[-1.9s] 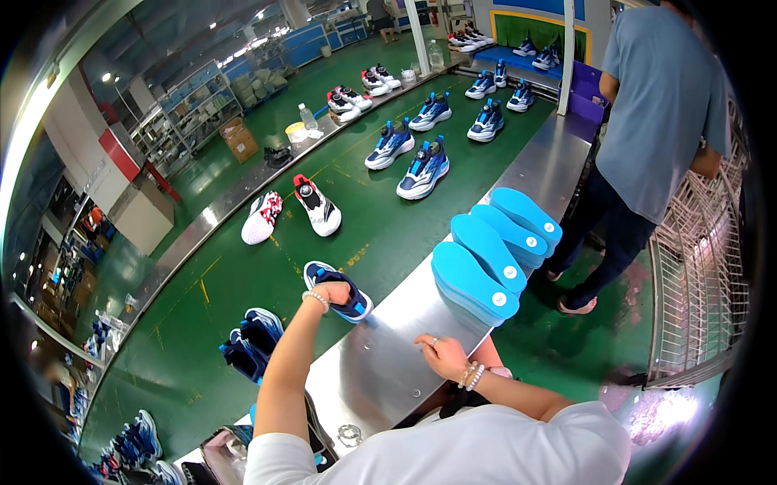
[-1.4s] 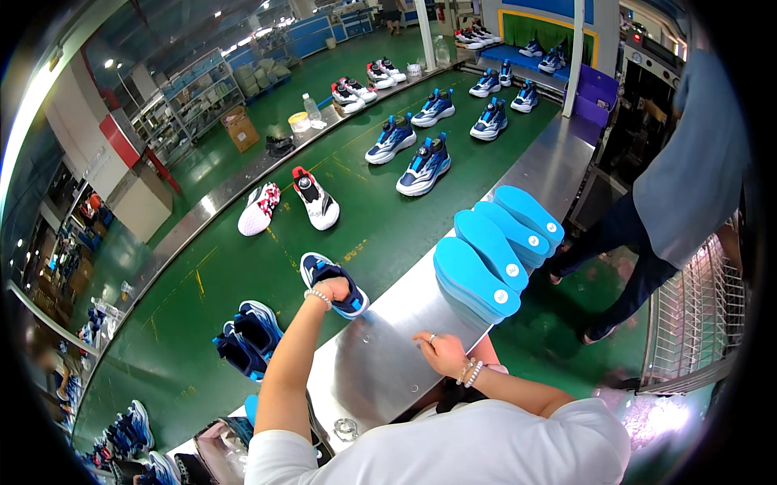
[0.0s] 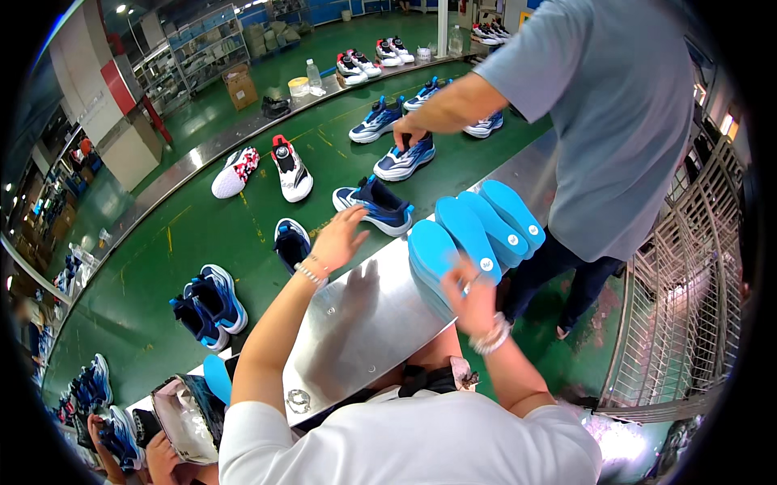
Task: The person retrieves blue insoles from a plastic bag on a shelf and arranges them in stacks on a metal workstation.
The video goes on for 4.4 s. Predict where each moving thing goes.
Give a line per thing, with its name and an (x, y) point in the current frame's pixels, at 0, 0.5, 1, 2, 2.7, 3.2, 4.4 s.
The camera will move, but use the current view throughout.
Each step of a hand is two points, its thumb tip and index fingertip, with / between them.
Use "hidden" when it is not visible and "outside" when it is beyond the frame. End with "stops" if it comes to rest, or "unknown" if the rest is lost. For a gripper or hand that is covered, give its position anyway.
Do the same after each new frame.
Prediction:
navy and white sneaker: (374, 206) (363, 214) (340, 234) (335, 235) (329, 237) (324, 245) (313, 241)
light blue insole: (467, 236) (473, 227) (479, 195) hidden hidden hidden hidden
left hand: (365, 235)/(365, 212) (384, 228)/(379, 206) (330, 227)/(309, 200) (323, 211)/(318, 218) (317, 217)/(312, 215) (333, 240)/(331, 240) (313, 250)/(310, 253)
right hand: (445, 281)/(447, 267) (469, 246)/(482, 209) (479, 214)/(492, 192) (327, 229)/(331, 231) (325, 239)/(324, 239) (405, 301)/(401, 300) (453, 246)/(452, 235)

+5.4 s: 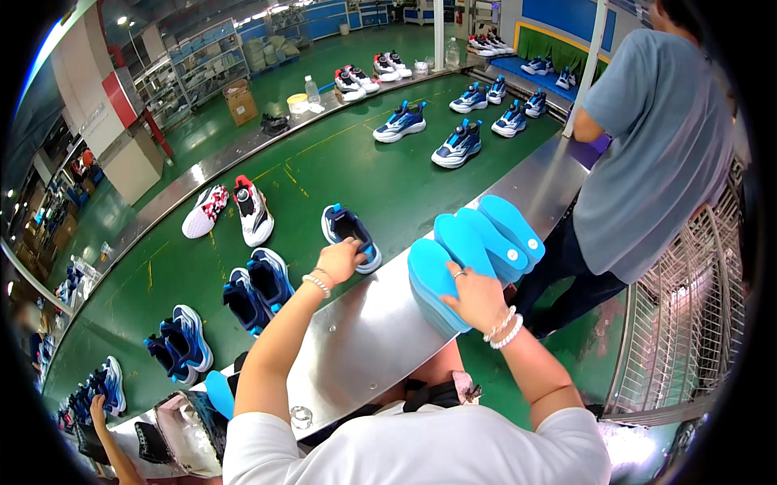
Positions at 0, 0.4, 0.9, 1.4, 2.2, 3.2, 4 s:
navy and white sneaker: (351, 238) (332, 253) (336, 252) (329, 256) (335, 255) (312, 265) (336, 248)
light blue insole: (439, 274) (450, 257) (339, 245) hidden hidden hidden hidden
light blue insole: (464, 245) (464, 245) (464, 245) (464, 245) (464, 245) (464, 245) (485, 228)
left hand: (366, 256)/(355, 253) (323, 244)/(304, 231) (318, 226)/(316, 234) (314, 246)/(315, 241) (327, 242)/(324, 241) (318, 268)/(314, 268) (360, 240)/(351, 237)
right hand: (445, 299)/(454, 265) (449, 283)/(452, 254) (349, 248)/(350, 243) (315, 247)/(318, 246) (400, 310)/(396, 311) (408, 323)/(407, 322) (495, 234)/(507, 213)

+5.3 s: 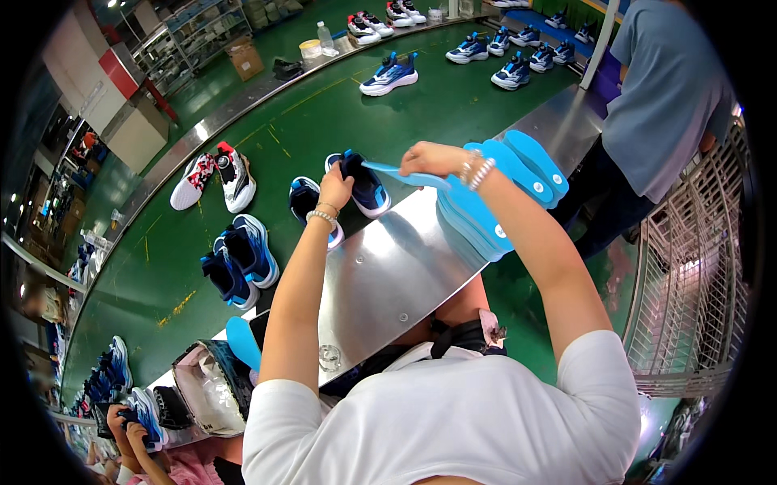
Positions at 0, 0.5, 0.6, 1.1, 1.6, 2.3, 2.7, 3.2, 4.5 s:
navy and white sneaker: (359, 184) (365, 184) (359, 190) (359, 185) (357, 185) (360, 184) (355, 187) (339, 197) (340, 185)
navy and white sneaker: hidden hidden hidden hidden hidden hidden (508, 81) (508, 81) (405, 152)
light blue insole: (407, 175) (367, 186) (359, 187) hidden hidden hidden hidden hidden hidden
light blue insole: (476, 218) (476, 218) (476, 218) (476, 218) (476, 218) (476, 218) (476, 218) (476, 218) (493, 177)
left hand: (353, 178)/(338, 161) (343, 175)/(343, 167) (336, 179)/(338, 174) (340, 178)/(341, 173) (338, 185)/(341, 175) (367, 193)/(358, 188) (355, 199)/(351, 202) (338, 210)/(337, 212) (406, 172)/(392, 172)
right hand: (403, 174)/(404, 175) (362, 188)/(365, 183) (356, 189)/(359, 186) (352, 185)/(356, 184) (341, 185)/(342, 182) (422, 233)/(416, 230) (436, 245)/(430, 244) (437, 233)/(430, 228) (499, 208)/(501, 172)

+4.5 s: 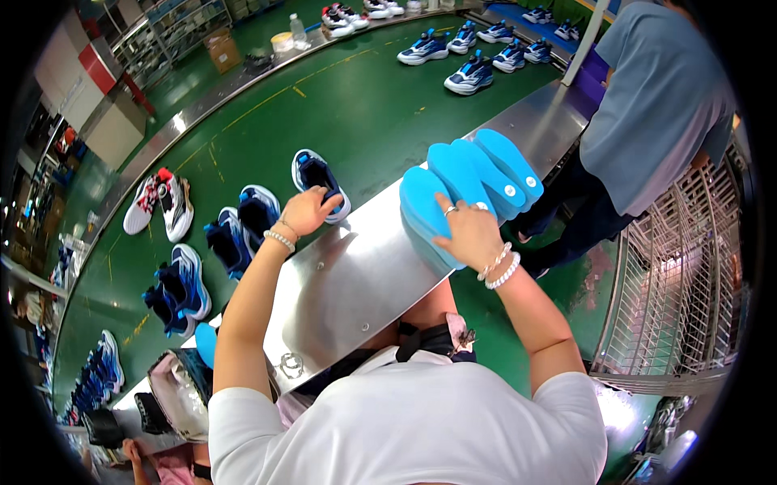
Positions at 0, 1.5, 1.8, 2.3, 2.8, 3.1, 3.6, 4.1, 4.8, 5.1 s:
navy and white sneaker: (321, 186) (307, 196) (304, 193) (313, 197) (295, 204) (295, 203) (319, 196) (306, 196) stops
navy and white sneaker: hidden hidden hidden hidden hidden hidden hidden (567, 66) (413, 115) (392, 135)
light blue insole: (459, 177) (459, 177) (459, 177) (459, 177) (459, 177) (459, 177) (459, 177) (459, 177) (459, 177) (477, 159)
left hand: (337, 198)/(325, 195) (290, 192)/(295, 192) (287, 189)/(286, 187) (314, 194)/(312, 194) (303, 194)/(296, 187) (300, 201)/(299, 197) (317, 213)/(315, 211) (352, 173)/(340, 171) (438, 141)/(435, 123) (403, 146)/(395, 145)
right hand: (440, 240)/(444, 198) (295, 195)/(298, 195) (296, 204)/(297, 205) (474, 170)/(485, 152) (465, 184)/(481, 163) (467, 182)/(482, 161) (477, 180)/(492, 160) (477, 180)/(492, 159) (473, 185)/(488, 154) (476, 178)/(489, 147)

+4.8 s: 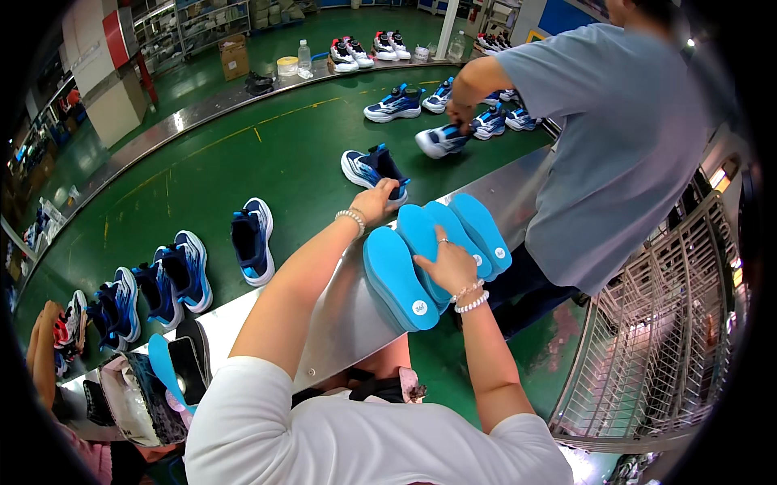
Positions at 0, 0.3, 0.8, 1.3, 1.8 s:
navy and white sneaker: (373, 173) (346, 193) (301, 222) (299, 226) (293, 226)
light blue insole: (421, 238) (419, 239) (327, 232) (299, 221) hidden
left hand: (395, 205)/(395, 185) (356, 206)/(348, 203) (291, 210)/(273, 184) (282, 199)/(280, 201) (279, 206)/(278, 203)
right hand: (419, 260)/(442, 228) (422, 253)/(444, 221) (337, 228)/(347, 230) (301, 232)/(302, 226) (290, 221)/(292, 214)

